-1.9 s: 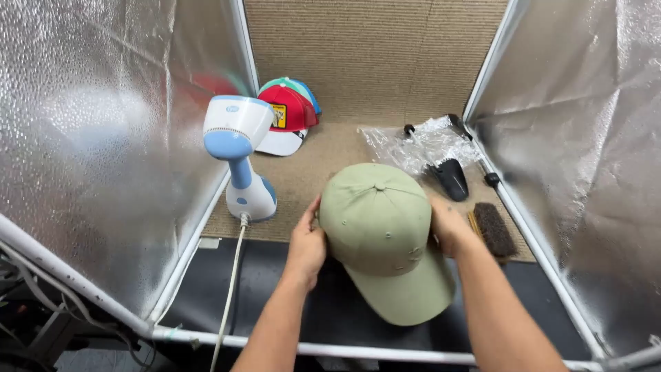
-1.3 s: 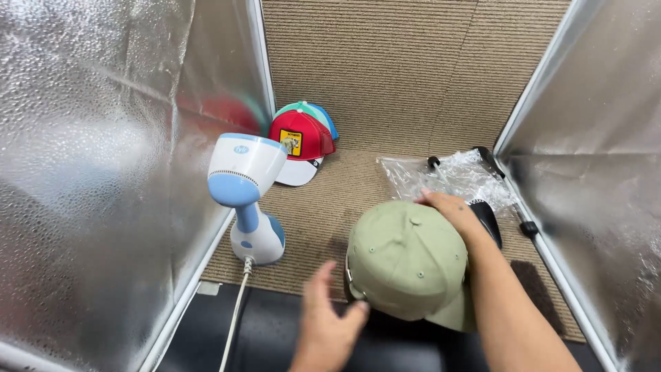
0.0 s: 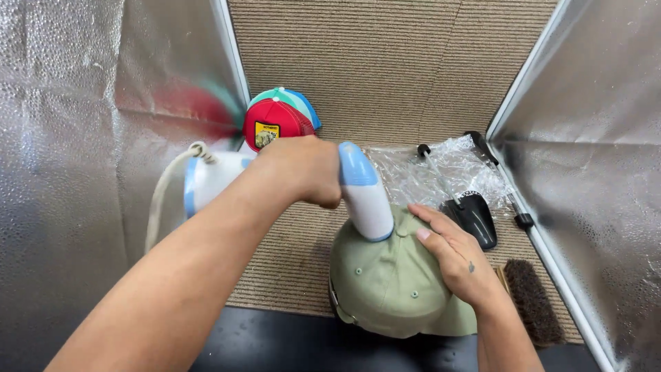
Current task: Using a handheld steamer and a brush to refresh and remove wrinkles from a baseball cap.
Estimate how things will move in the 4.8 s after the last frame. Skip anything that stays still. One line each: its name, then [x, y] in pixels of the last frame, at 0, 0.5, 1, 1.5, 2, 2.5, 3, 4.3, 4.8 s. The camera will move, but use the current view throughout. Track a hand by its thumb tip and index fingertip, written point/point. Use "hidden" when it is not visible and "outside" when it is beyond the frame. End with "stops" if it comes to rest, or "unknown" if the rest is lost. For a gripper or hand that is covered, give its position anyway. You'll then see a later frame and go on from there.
white and blue handheld steamer: [294, 180] [312, 170] [299, 168] [316, 166] [310, 167] [293, 173] [288, 174] [255, 280] [270, 203]
left hand: [334, 198]/[331, 171] [339, 189]/[341, 170] [323, 189]/[327, 176] [340, 185]/[345, 176] [335, 186]/[337, 178] [318, 196]/[322, 183] [314, 199]/[315, 184] [288, 276]/[278, 253] [318, 220]/[305, 191]

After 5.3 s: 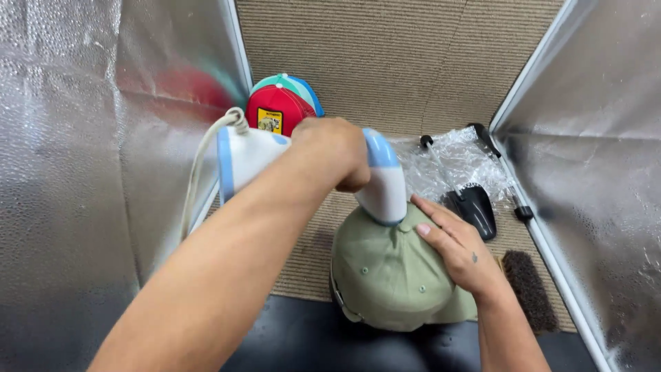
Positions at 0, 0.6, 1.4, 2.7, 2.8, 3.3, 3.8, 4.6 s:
white and blue handheld steamer: [315, 163] [312, 159] [255, 244] [261, 286] [262, 315] [288, 346] [302, 356] [267, 221]
left hand: [341, 175]/[343, 165] [336, 184]/[337, 162] [294, 245]/[285, 223] [300, 272]/[298, 263] [301, 306]/[293, 291] [324, 317]/[317, 309] [335, 343]/[330, 336] [313, 223]/[295, 194]
right hand: [421, 226]/[415, 199] [424, 222]/[417, 199] [420, 215]/[431, 201] [379, 197]/[369, 210] [374, 194]/[369, 212] [380, 196]/[373, 208] [379, 197]/[372, 208] [378, 187]/[371, 202]

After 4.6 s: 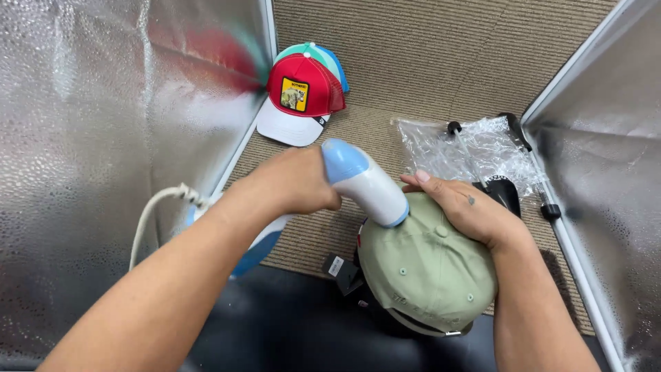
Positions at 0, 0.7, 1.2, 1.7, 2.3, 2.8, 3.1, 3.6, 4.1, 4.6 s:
white and blue handheld steamer: [294, 194] [296, 225] [309, 234] [313, 240] [305, 212] [309, 231] [295, 202] [280, 306] [305, 303] [299, 233]
left hand: [343, 201]/[323, 169] [341, 213]/[339, 194] [357, 223]/[357, 203] [365, 237]/[363, 214] [355, 203]/[346, 182] [362, 225]/[358, 204] [340, 191]/[328, 170] [346, 293]/[303, 257] [345, 279]/[338, 279] [344, 216]/[327, 201]
right hand: [415, 169]/[401, 185] [415, 171]/[404, 193] [418, 173]/[407, 195] [415, 170]/[405, 200] [415, 171]/[406, 198] [416, 173]/[410, 199] [416, 177]/[408, 202] [409, 174]/[406, 197] stops

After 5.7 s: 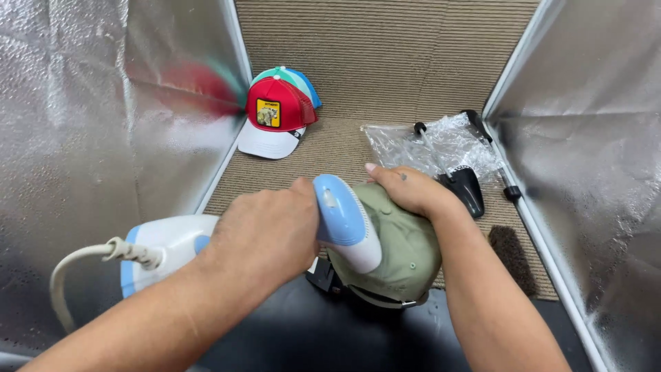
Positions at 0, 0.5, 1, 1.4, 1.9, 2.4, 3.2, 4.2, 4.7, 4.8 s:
olive green baseball cap: [388, 245] [385, 242] [393, 240] [386, 231] [385, 228] [392, 234] [397, 234] [390, 233] stops
white and blue handheld steamer: [258, 240] [203, 286] [310, 287] [305, 242] [309, 188] [270, 229] [283, 203] [283, 184] [262, 190] [242, 206]
left hand: [296, 227]/[296, 211] [240, 270]/[241, 249] [340, 295]/[326, 254] [328, 218]/[320, 203] [336, 178]/[343, 139] [308, 217]/[308, 202] [322, 191]/[323, 186] [315, 175]/[317, 174] [301, 184]/[298, 168] [283, 203]/[279, 179]
right hand: [365, 164]/[363, 196] [368, 162]/[367, 194] [415, 178]/[394, 169] [447, 193]/[423, 179] [425, 212]/[441, 200] [374, 166]/[362, 171] [385, 186]/[384, 187] [390, 172]/[373, 172] stops

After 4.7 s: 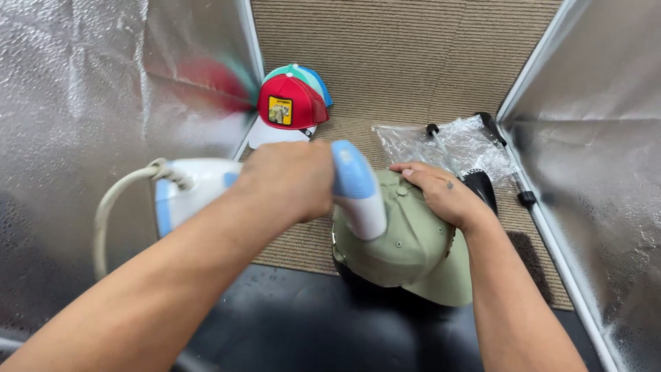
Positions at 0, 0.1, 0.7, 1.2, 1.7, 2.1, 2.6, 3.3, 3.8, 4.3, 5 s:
olive green baseball cap: [401, 234] [402, 234] [400, 234] [401, 235] [400, 234] [400, 236] [410, 236] [403, 234] [404, 236] [408, 253] [403, 266]
white and blue handheld steamer: [275, 188] [254, 204] [275, 183] [259, 191] [270, 179] [292, 173] [294, 210] [272, 196] [255, 208] [326, 233] [267, 290]
left hand: [315, 183]/[311, 168] [296, 202]/[291, 178] [315, 187]/[314, 169] [300, 192]/[301, 174] [311, 185]/[311, 171] [331, 185]/[333, 169] [330, 209]/[341, 192] [307, 184]/[306, 171] [284, 193]/[261, 175] [356, 210]/[337, 186] [291, 262]/[284, 248]
right hand: [410, 174]/[388, 171] [409, 173]/[388, 170] [406, 172]/[386, 171] [406, 171]/[389, 172] [406, 170]/[388, 171] [404, 168]/[383, 169] [409, 169]/[387, 169] [403, 182]/[392, 171] [412, 176]/[400, 168] [442, 191]/[434, 189] [461, 218]/[469, 198]

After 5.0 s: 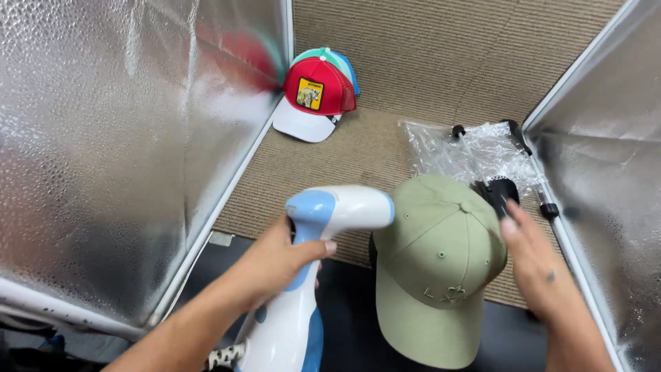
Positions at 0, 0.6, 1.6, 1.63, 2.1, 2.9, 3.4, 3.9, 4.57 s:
white and blue handheld steamer: [302, 271] [327, 275] [330, 288] [329, 289] [315, 242] [325, 278] [316, 252] [324, 289] [317, 218]
left hand: [331, 246]/[319, 231] [352, 247]/[345, 251] [352, 273]/[343, 274] [351, 275]/[343, 275] [351, 223]/[342, 227] [348, 270]/[341, 272] [348, 230]/[341, 236] [349, 281]/[341, 285] [367, 217]/[334, 184]
right hand: [507, 222]/[511, 202] [458, 176]/[449, 175] [455, 179]/[444, 182] [455, 179]/[443, 183] [454, 182]/[440, 183] [454, 183]/[443, 182] [454, 179]/[437, 184] [453, 180]/[438, 183] [468, 171]/[446, 173]

